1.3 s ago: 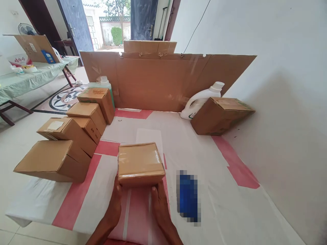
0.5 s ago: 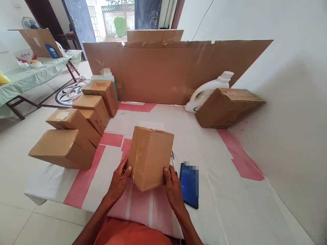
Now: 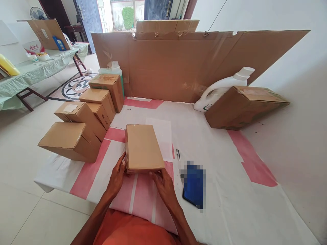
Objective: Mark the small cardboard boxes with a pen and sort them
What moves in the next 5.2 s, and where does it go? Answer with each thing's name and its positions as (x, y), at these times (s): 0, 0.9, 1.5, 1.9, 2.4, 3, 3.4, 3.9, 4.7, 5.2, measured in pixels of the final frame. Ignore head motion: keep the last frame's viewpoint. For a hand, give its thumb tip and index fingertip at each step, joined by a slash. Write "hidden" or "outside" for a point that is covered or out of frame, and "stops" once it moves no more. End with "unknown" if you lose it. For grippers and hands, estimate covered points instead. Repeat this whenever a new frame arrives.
plain small cardboard box with scribbled corner: (144, 148) (156, 151) (152, 174) (151, 181) (147, 202) (149, 204) (149, 201) (149, 200) (141, 202) (139, 203)
black smartphone: (194, 185) (194, 185) (194, 185) (194, 185) (194, 185) (194, 185) (194, 180) (187, 183) (168, 193) (170, 194)
left hand: (124, 159)/(126, 152) (134, 153)/(134, 143) (133, 157)/(139, 156) (126, 157)/(130, 151) (162, 161)/(154, 162) (156, 163)/(152, 166) (155, 171)/(154, 160) (156, 171)/(156, 162) (151, 165)/(156, 164) (149, 166)/(153, 165)
right hand: (151, 171)/(151, 164) (168, 163)/(160, 156) (173, 166)/(160, 175) (164, 177)/(162, 170) (159, 193)/(162, 176) (165, 168)/(157, 162) (185, 184)/(200, 185) unknown

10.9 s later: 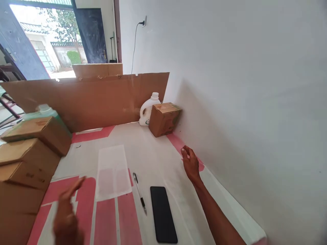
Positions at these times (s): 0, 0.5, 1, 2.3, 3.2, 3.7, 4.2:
cardboard box with green print: (165, 119) (165, 119) (164, 126) (124, 192) (101, 199) (95, 218) outside
right hand: (183, 148)/(182, 146) (176, 123)/(176, 123) (182, 131)/(170, 130) (132, 226)/(131, 205) (123, 222)/(118, 197) outside/(119, 203) outside

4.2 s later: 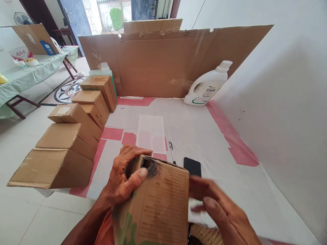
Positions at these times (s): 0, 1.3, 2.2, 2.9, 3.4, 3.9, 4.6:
cardboard box with green print: (156, 203) (151, 185) (157, 190) (153, 192) (158, 195) (142, 190) (156, 196)
black smartphone: (193, 167) (193, 167) (193, 167) (193, 167) (193, 167) (193, 167) (191, 176)
pen with black grip: (172, 152) (172, 152) (166, 151) (137, 145) (177, 143) (166, 150) (171, 148)
left hand: (148, 170)/(153, 156) (139, 158)/(138, 149) (153, 184)/(150, 154) (152, 186)/(151, 155) (149, 185)/(147, 156) (128, 168)/(124, 149) (147, 173)/(143, 151)
right hand: (193, 194)/(180, 185) (176, 152)/(176, 154) unknown

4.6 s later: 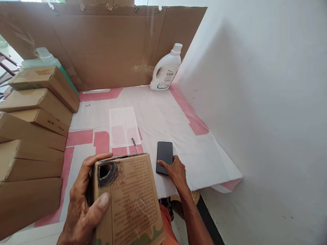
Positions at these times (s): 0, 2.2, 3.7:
cardboard box with green print: (128, 200) (109, 209) (97, 158)
left hand: (109, 186)/(106, 157) (89, 181)/(90, 156) (71, 180)/(82, 160)
right hand: (158, 161)/(165, 158) (165, 148)/(170, 160) (131, 153)/(132, 134)

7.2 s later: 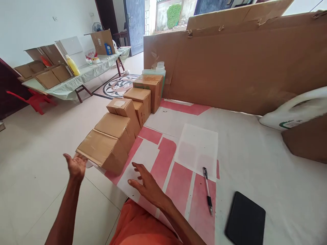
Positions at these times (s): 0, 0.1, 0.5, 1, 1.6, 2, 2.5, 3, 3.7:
plain small cardboard box with scribbled corner: (102, 152) (102, 152) (160, 168) (186, 164) (184, 158) (208, 173) (211, 181) (198, 191) (192, 215)
right hand: (130, 179)/(130, 164) (126, 185)/(130, 160) (168, 191)/(172, 173) (203, 184)/(199, 172) (194, 186)/(196, 171) (233, 182)/(234, 164) (245, 188)/(221, 179) (247, 183)/(216, 187) (225, 191)/(206, 172)

